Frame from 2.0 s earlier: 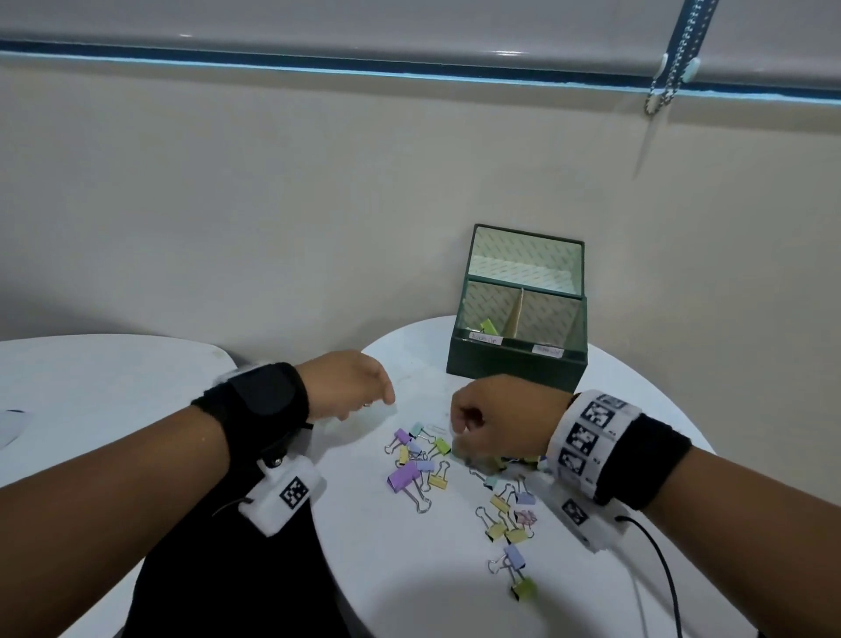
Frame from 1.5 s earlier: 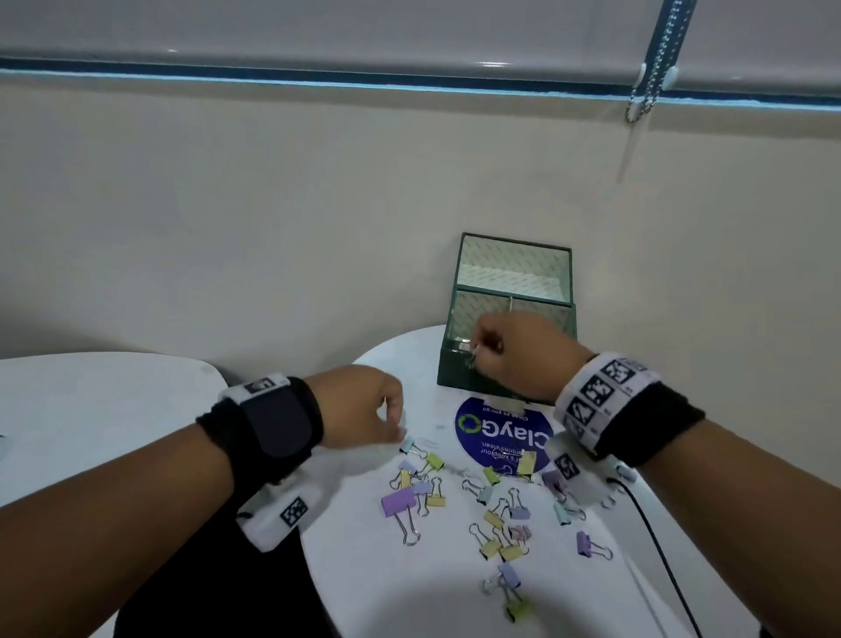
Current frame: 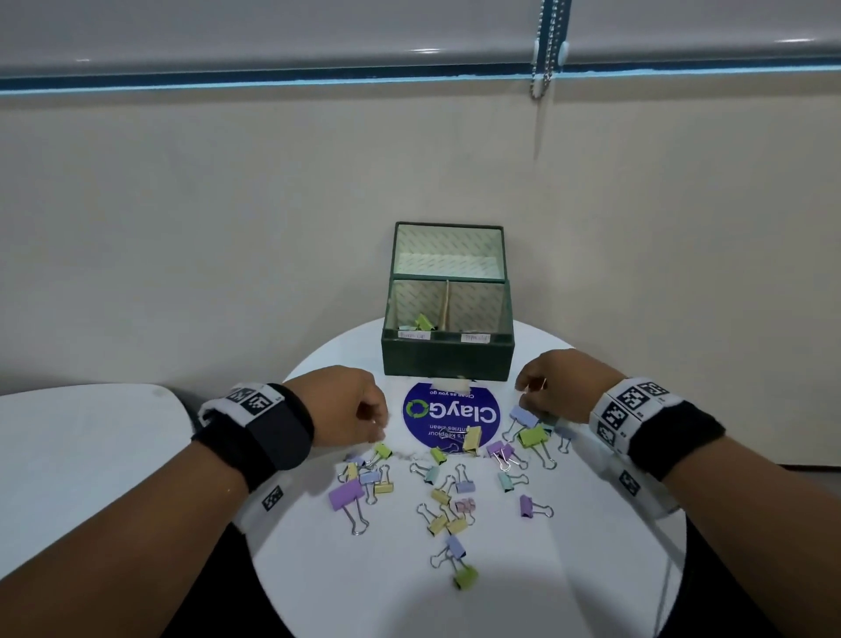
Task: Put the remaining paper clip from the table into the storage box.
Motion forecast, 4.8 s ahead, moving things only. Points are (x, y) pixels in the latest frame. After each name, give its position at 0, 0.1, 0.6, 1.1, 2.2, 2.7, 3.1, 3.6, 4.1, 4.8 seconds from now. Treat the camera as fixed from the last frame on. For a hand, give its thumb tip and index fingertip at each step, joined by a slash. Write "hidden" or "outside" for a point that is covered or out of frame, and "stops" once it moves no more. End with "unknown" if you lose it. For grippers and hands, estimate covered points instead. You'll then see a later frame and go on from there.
pale yellow binder clip: (472, 438) (472, 438) (472, 438) (472, 438) (472, 438) (472, 438) (472, 438) (428, 390) (424, 454) hidden
left hand: (383, 430)/(382, 428) (391, 431)/(382, 427) (367, 432)/(404, 396) (381, 418)/(381, 429) (373, 432)/(399, 416) (461, 300)/(476, 301) (481, 395)/(484, 382) (437, 409)/(443, 402) (429, 480)/(439, 466) (393, 289)/(400, 272)
right hand: (522, 396)/(520, 394) (517, 390)/(522, 401) (529, 411)/(512, 393) (525, 399)/(509, 398) (524, 400)/(508, 392) (500, 440)/(509, 432) (502, 441)/(509, 433) (522, 405)/(523, 421) (496, 482)/(497, 465) (447, 288)/(448, 284)

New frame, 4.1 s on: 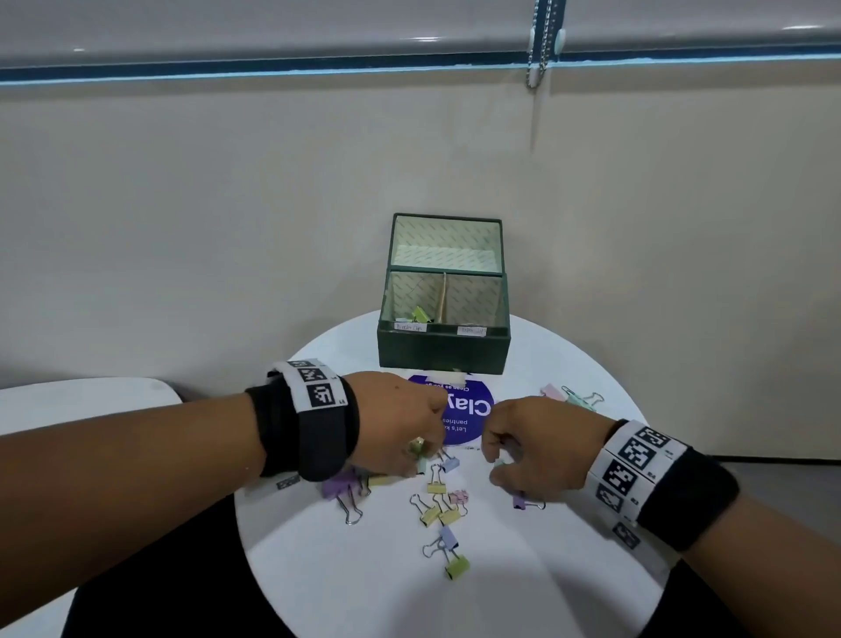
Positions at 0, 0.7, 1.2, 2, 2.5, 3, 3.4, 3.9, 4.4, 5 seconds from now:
small lavender binder clip: (449, 464) (449, 464) (449, 464) (447, 464) (440, 389) hidden hidden hidden hidden hidden
small green binder clip: (374, 445) (374, 445) (374, 445) (374, 445) (374, 445) (374, 445) (374, 445) (372, 435) (371, 425) hidden
left hand: (422, 471)/(432, 457) (388, 281)/(394, 264) (342, 415)/(364, 410) (342, 450)/(363, 441) (337, 448)/(328, 430) (394, 289)/(395, 269) (388, 380)/(407, 354) (383, 431)/(401, 437) (380, 433)/(400, 426) (372, 399)/(393, 413)
right hand: (489, 473)/(491, 456) (442, 280)/(442, 275) (406, 381)/(392, 375) (452, 456)/(451, 445) (441, 389)/(445, 393) (402, 310)/(404, 278) (540, 333)/(522, 330) (572, 406)/(547, 381) (581, 393)/(564, 391) (494, 293)/(484, 294)

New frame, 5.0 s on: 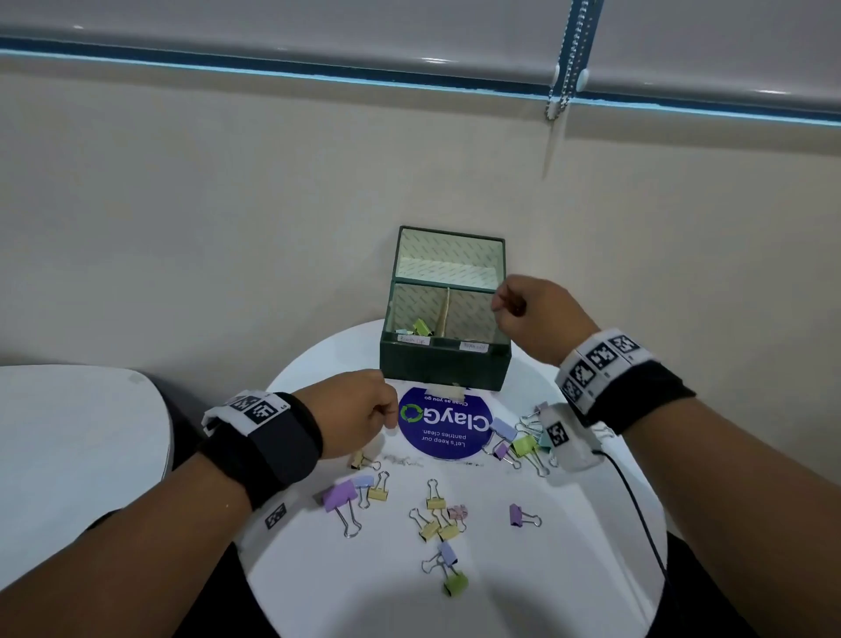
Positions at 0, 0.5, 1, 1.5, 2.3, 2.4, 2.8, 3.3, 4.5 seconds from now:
yellow binder clip: (428, 530) (428, 530) (428, 530) (428, 530) (428, 530) (428, 530) (428, 530) (428, 530) (427, 323)
small yellow binder clip: (436, 504) (436, 504) (441, 466) hidden hidden hidden hidden hidden hidden
small purple binder clip: (516, 516) (516, 516) (516, 516) (516, 516) (516, 516) (516, 516) (516, 516) (516, 516) (515, 481)
left hand: (376, 408)/(396, 424) (372, 471)/(375, 451) (365, 458)/(371, 447) (365, 417)/(379, 424) (422, 317)/(429, 315) (419, 319)/(430, 315) (490, 447)/(515, 448) (483, 465)/(490, 467) (420, 315)/(403, 321)
right hand: (503, 312)/(494, 312) (460, 352)/(450, 349) (441, 472)/(431, 477) (433, 319)/(421, 303) (568, 437)/(558, 431) (564, 445)/(558, 435) (561, 452)/(547, 439) (563, 432)/(542, 432) (531, 481)/(522, 478)

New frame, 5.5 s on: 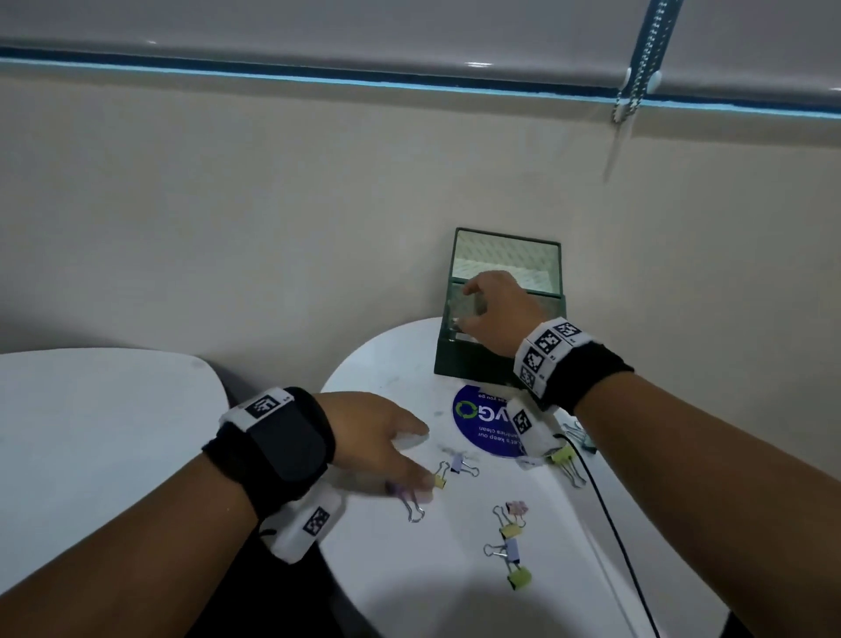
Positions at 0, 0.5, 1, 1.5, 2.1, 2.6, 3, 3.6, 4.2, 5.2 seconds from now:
large purple binder clip: (401, 489) (400, 442) (415, 429) (444, 377) (472, 327) stops
lavender binder clip: (511, 551) (511, 551) (511, 551) (511, 551) (511, 551) (511, 551) (511, 551) (511, 551) (488, 537) hidden
yellow binder clip: (510, 530) (510, 530) (510, 530) (510, 530) (510, 530) (510, 530) (510, 530) (485, 490) hidden hidden
small yellow binder clip: (438, 481) (438, 481) (438, 481) (441, 460) hidden hidden hidden hidden hidden hidden
small light blue binder clip: (457, 463) (457, 463) (457, 463) (490, 433) (503, 421) (493, 305) hidden hidden hidden hidden
large light blue binder clip: (547, 434) (547, 434) (547, 434) (547, 434) (547, 434) (547, 434) (547, 434) (546, 435) hidden (458, 327)
left hand: (433, 478)/(427, 432) (410, 454)/(393, 436) (436, 438)/(429, 452) (434, 452)/(435, 450) (462, 299)/(478, 284) (465, 408)/(458, 406) (509, 478)/(518, 457) (492, 497)/(489, 488) (498, 557)/(509, 532) (465, 425)/(461, 410)
right hand: (459, 318)/(461, 298) (518, 516)/(493, 498) (482, 465)/(479, 453) (478, 436)/(486, 434) (485, 427)/(487, 414) (488, 313)/(489, 308) (503, 335)/(486, 319) (539, 453)/(528, 427) (561, 515)/(538, 500) (495, 310)/(489, 287)

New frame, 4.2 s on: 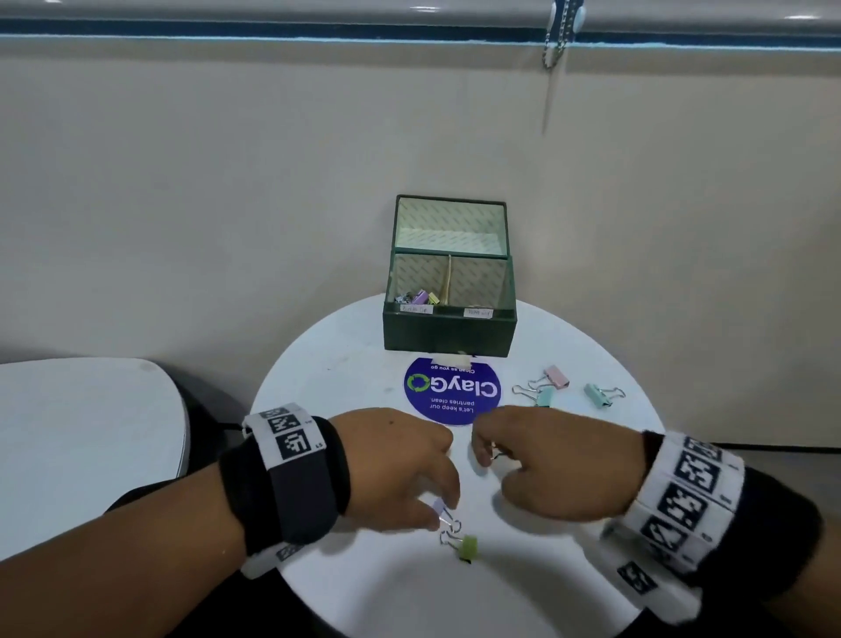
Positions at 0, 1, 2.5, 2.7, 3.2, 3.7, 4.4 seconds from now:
large green binder clip: (514, 414) (514, 414) (516, 418) (513, 390) hidden hidden hidden
large pink binder clip: (556, 378) hidden (556, 373) (556, 374) (554, 377) (553, 376) (419, 292)
large mint binder clip: (597, 396) hidden (578, 367) (578, 369) (576, 373) hidden hidden
mint binder clip: (544, 396) (544, 396) (544, 396) (544, 396) (516, 410) (430, 277) hidden
left hand: (446, 524)/(460, 498) (410, 396)/(407, 382) (495, 433)/(498, 417) (493, 410)/(512, 389) (499, 419)/(492, 405) (428, 241)/(423, 232) (390, 311)/(393, 305)
right hand: (506, 475)/(484, 463) (435, 276)/(428, 253) (553, 378)/(548, 366) (554, 382)/(548, 366) (555, 382)/(548, 370) (552, 381)/(549, 374) (411, 291)/(424, 263)

